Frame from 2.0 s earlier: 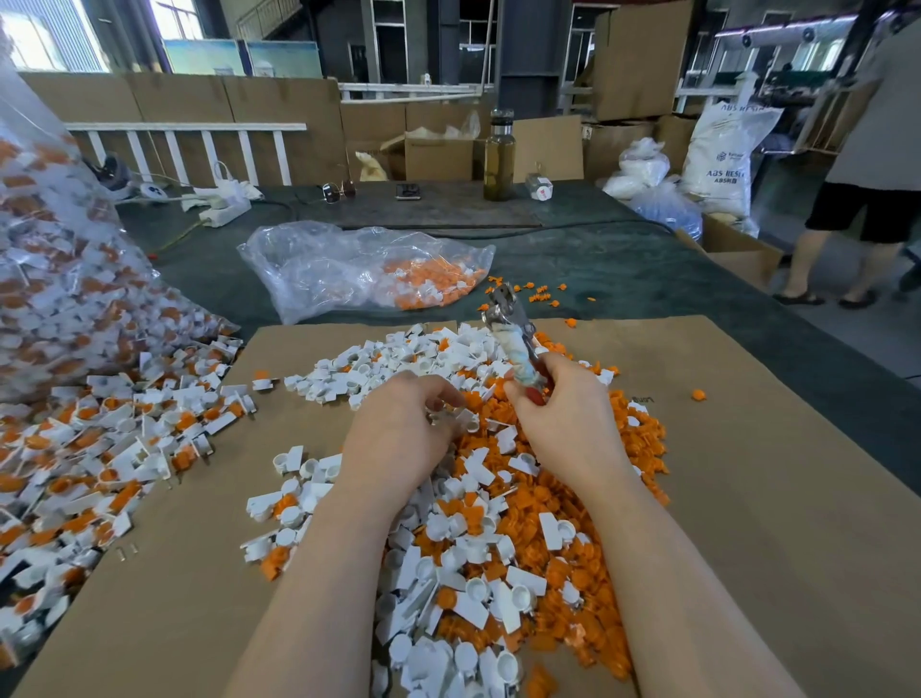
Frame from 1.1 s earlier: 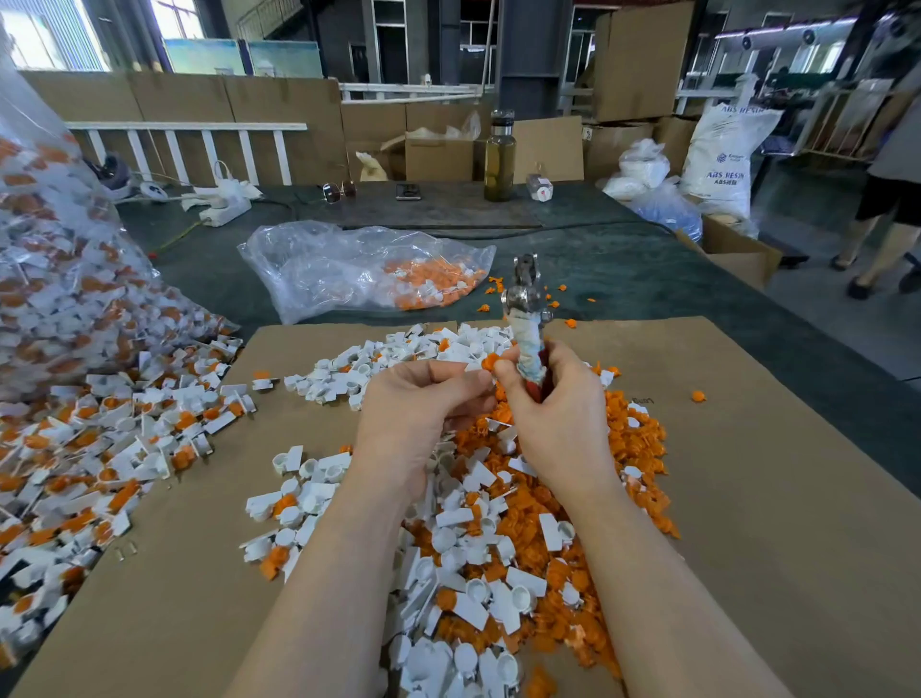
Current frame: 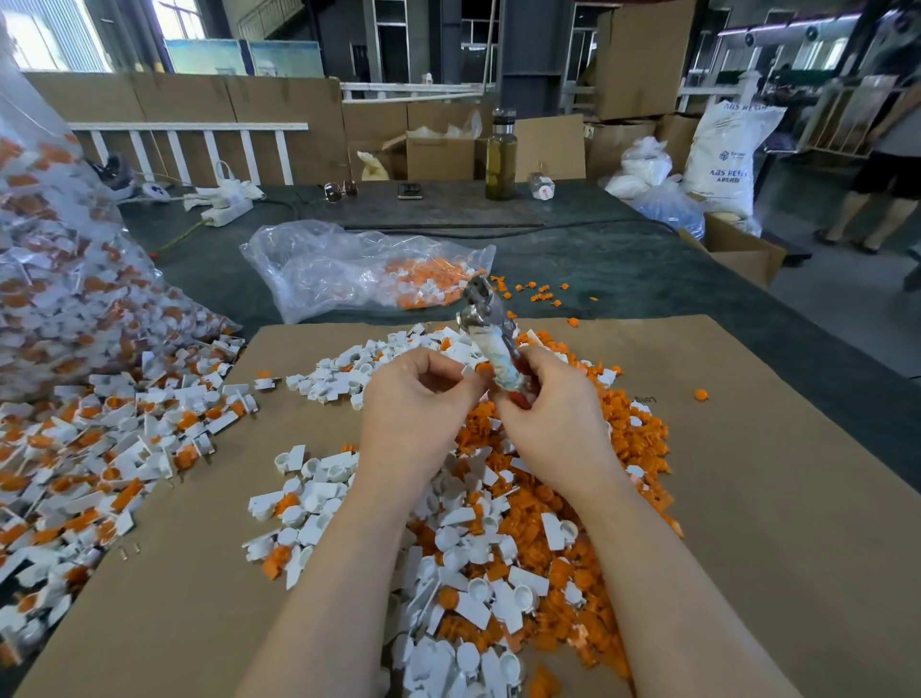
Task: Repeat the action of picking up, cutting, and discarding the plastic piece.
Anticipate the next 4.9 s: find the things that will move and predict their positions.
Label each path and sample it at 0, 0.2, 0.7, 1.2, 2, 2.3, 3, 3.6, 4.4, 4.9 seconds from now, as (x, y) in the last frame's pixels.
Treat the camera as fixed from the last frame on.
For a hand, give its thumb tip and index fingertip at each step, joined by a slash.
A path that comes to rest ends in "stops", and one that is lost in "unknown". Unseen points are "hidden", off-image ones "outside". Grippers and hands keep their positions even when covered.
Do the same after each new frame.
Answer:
metal cutting pliers with taped handles: (494, 337) (496, 346) (494, 376) (486, 380) (521, 356) (536, 363) (491, 391) (523, 340) (524, 328) (520, 330)
small orange and white plastic piece: (482, 370) (471, 367) (449, 349) (444, 348) (237, 389) hidden hidden hidden hidden hidden
left hand: (484, 363)/(470, 379) (466, 358)/(459, 371) (444, 352)/(441, 357) (438, 354)/(438, 357) (249, 391)/(255, 378) (209, 396)/(211, 389) (436, 398)/(447, 374) (439, 376)/(431, 367) (486, 376)/(478, 375) (493, 375)/(485, 375)
right hand: (491, 385)/(489, 369) (492, 392)/(489, 377) (493, 431)/(489, 399) (500, 431)/(480, 425) (519, 392)/(521, 392) (541, 400)/(549, 405) (507, 420)/(508, 392) (508, 380)/(519, 388) (494, 362)/(512, 359) (495, 367)/(511, 368)

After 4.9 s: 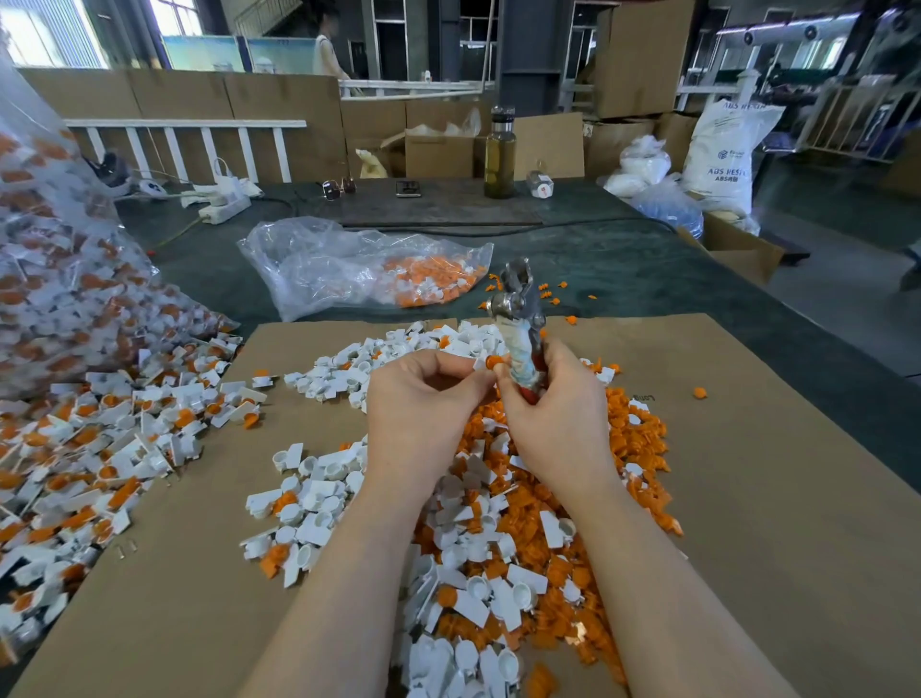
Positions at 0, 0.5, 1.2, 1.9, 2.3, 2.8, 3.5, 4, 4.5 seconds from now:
metal cutting pliers with taped handles: (520, 328) (506, 332) (496, 368) (489, 377) (482, 376) (534, 354) (509, 395) (500, 397) (520, 359)
small orange and white plastic piece: (494, 363) (490, 365) (447, 346) (446, 346) (441, 346) (226, 389) hidden hidden hidden
left hand: (492, 373)/(484, 373) (486, 366)/(478, 371) (438, 348)/(438, 350) (439, 351)/(440, 354) (432, 352)/(434, 355) (234, 412)/(238, 380) (404, 380)/(405, 376) (423, 413)/(408, 404) (434, 374)/(438, 368)
right hand: (494, 365)/(510, 366) (495, 380)/(499, 372) (484, 422)/(485, 410) (494, 434)/(480, 430) (491, 427)/(482, 424) (533, 389)/(540, 390) (516, 422)/(528, 415) (510, 425)/(525, 421) (514, 390)/(538, 389)

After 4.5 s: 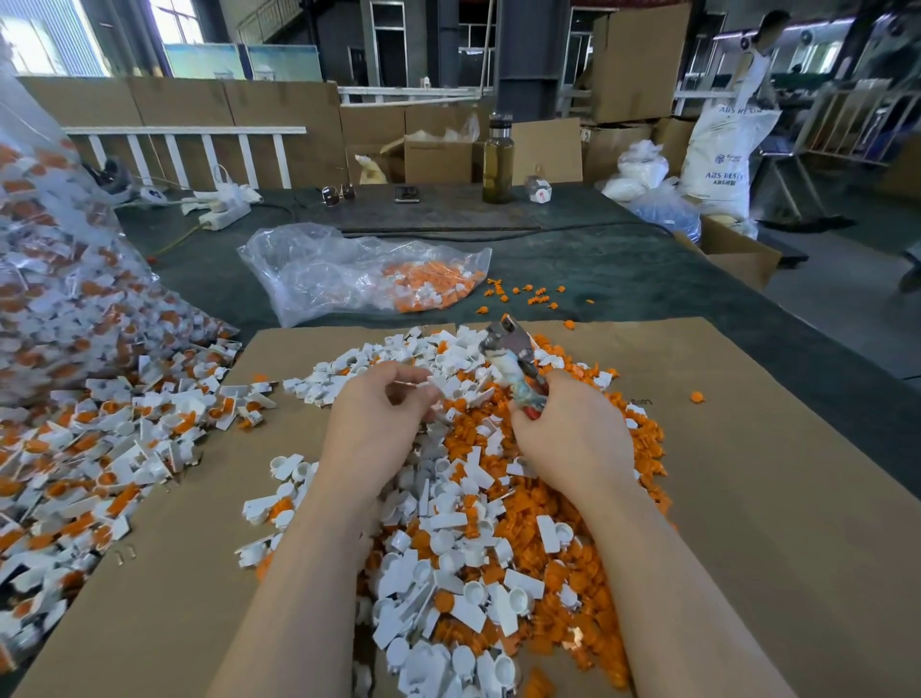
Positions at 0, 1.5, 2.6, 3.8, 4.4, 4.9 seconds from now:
metal cutting pliers with taped handles: (517, 364) (511, 333) (497, 341) (480, 378) (492, 365) (514, 373)
small orange and white plastic piece: (420, 386) (480, 372) (482, 370) (437, 345) (323, 348) hidden
left hand: (431, 379)/(435, 373) (479, 390)/(469, 382) (480, 371)/(469, 376) (434, 353)/(435, 352) (329, 354)/(336, 353) (226, 387)/(225, 386)
right hand: (510, 395)/(534, 394) (485, 370)/(495, 362) (489, 385)/(491, 382) (488, 428)/(482, 429) (490, 411)/(496, 407) (517, 405)/(532, 406)

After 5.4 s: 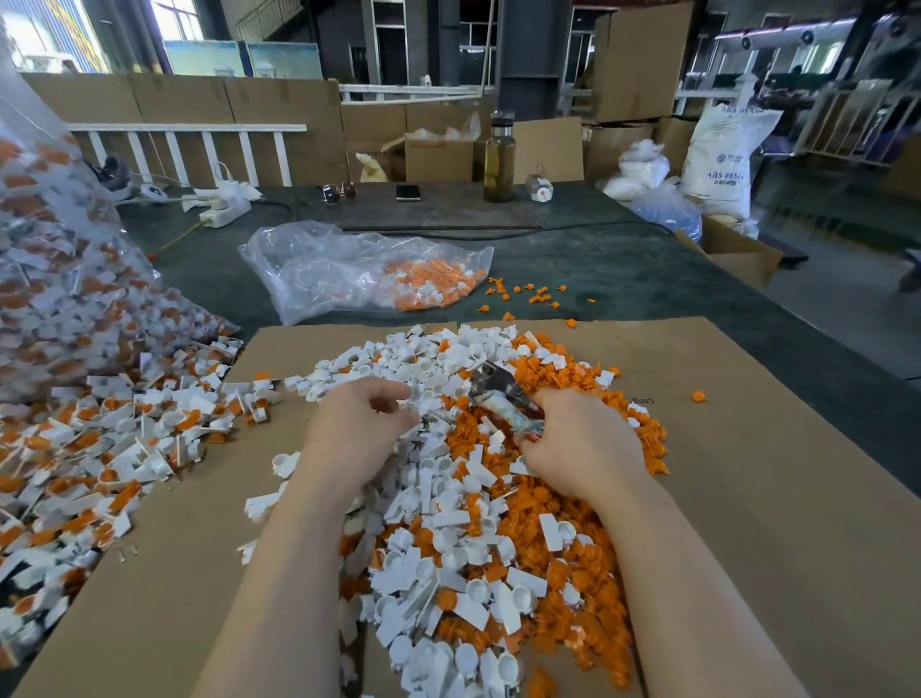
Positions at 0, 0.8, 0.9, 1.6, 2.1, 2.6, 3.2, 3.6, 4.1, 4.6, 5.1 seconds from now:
metal cutting pliers with taped handles: (507, 399) (494, 400) (497, 393) (503, 366) (518, 344) (528, 331) (523, 331) (517, 333) (505, 341) (510, 348) (483, 378)
small orange and white plastic piece: hidden hidden hidden hidden hidden (489, 370) (492, 364) (494, 363) (475, 365) (464, 357) (442, 347)
left hand: (413, 405)/(414, 385) (432, 398)/(433, 388) (437, 399)/(434, 396) (436, 373)/(447, 375) (440, 373)/(440, 372) (471, 379)/(466, 377) (486, 377)/(483, 377) (485, 373)/(476, 373) (473, 357)/(465, 367) (460, 354)/(457, 360) (437, 351)/(436, 353)
right hand: (516, 430)/(527, 417) (505, 427)/(511, 412) (505, 425)/(513, 411) (498, 404)/(506, 387) (500, 379)/(510, 377) (495, 365)/(503, 356) (493, 364)/(505, 355) (488, 365)/(503, 356) (489, 382)/(493, 372) (492, 388)/(496, 378) (481, 430)/(489, 425)

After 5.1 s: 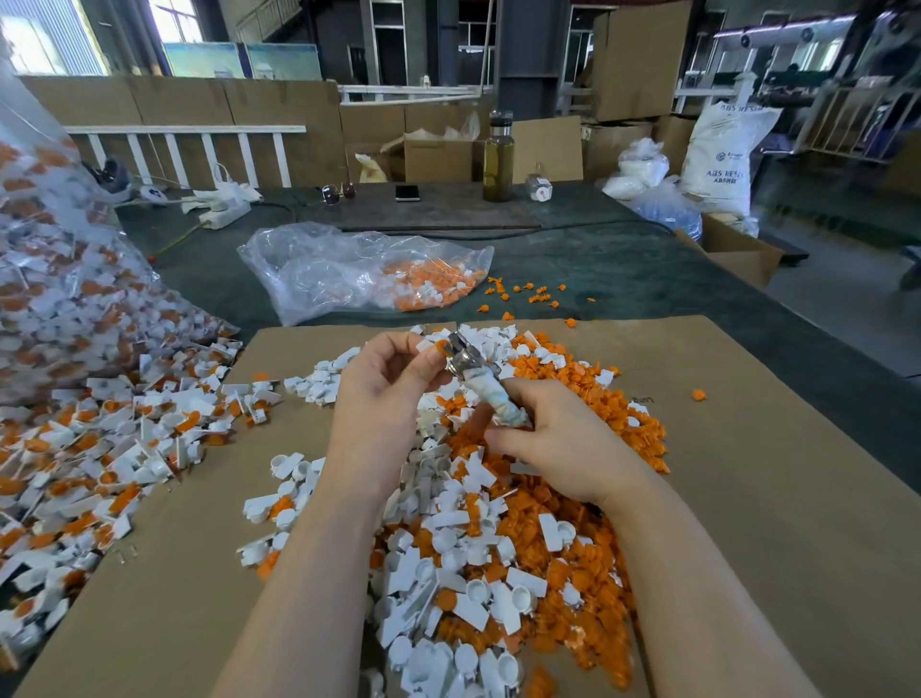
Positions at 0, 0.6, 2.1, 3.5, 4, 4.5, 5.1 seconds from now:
metal cutting pliers with taped handles: (482, 379) (479, 382) (504, 398) (537, 330) (534, 328) (521, 333) (512, 342)
small orange and white plastic piece: hidden hidden hidden (503, 364) (492, 362) (486, 365) (484, 374)
left hand: (436, 351)/(435, 353) (428, 355)/(430, 357) (428, 407)/(415, 405) (432, 359)/(423, 364) (483, 380)/(473, 390) stops
right hand: (480, 430)/(488, 425) (484, 429)/(484, 426) (515, 432)/(529, 417) (507, 359)/(510, 359) (500, 357)/(504, 353) (494, 366)/(504, 355) (491, 378)/(503, 371)

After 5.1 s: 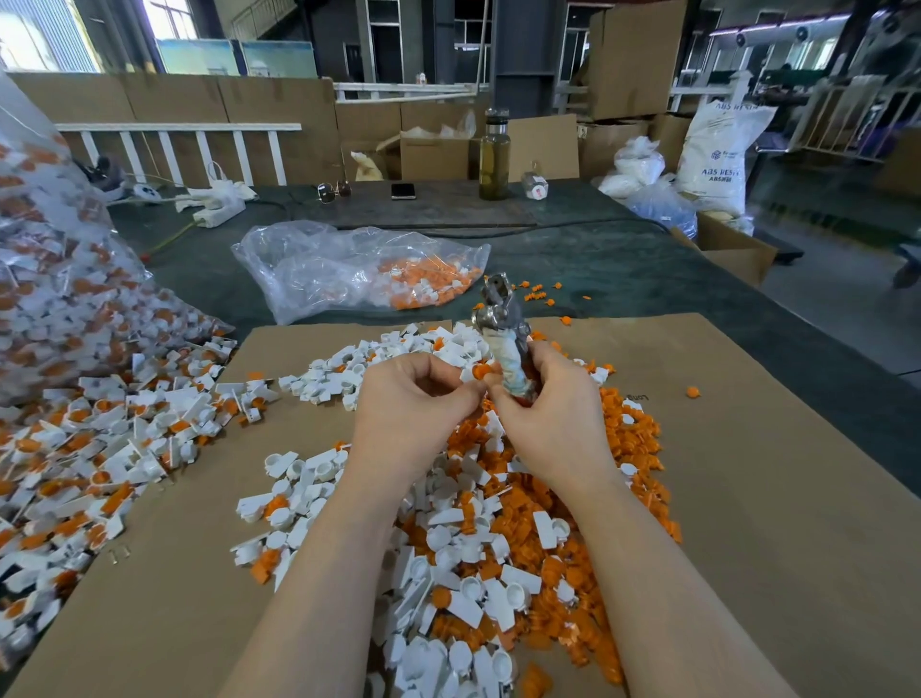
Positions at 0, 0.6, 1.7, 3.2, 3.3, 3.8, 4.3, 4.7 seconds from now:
metal cutting pliers with taped handles: (507, 340) (489, 346) (480, 380) (512, 387) (510, 391) (502, 405) (514, 366) (520, 351)
small orange and white plastic piece: (479, 371) (470, 372) (439, 349) hidden hidden hidden hidden hidden
left hand: (482, 382)/(472, 393) (471, 372)/(455, 389) (432, 356)/(432, 366) (272, 358)/(263, 352) (336, 358)/(329, 349) (384, 413)/(383, 398) (394, 411)/(393, 402) (402, 375)/(415, 368)
right hand: (485, 376)/(498, 369) (481, 389)/(484, 377) (478, 432)/(475, 418) (525, 419)/(533, 412) (515, 420)/(529, 416) (517, 438)/(525, 427) (499, 392)/(524, 386) (500, 379)/(511, 375)

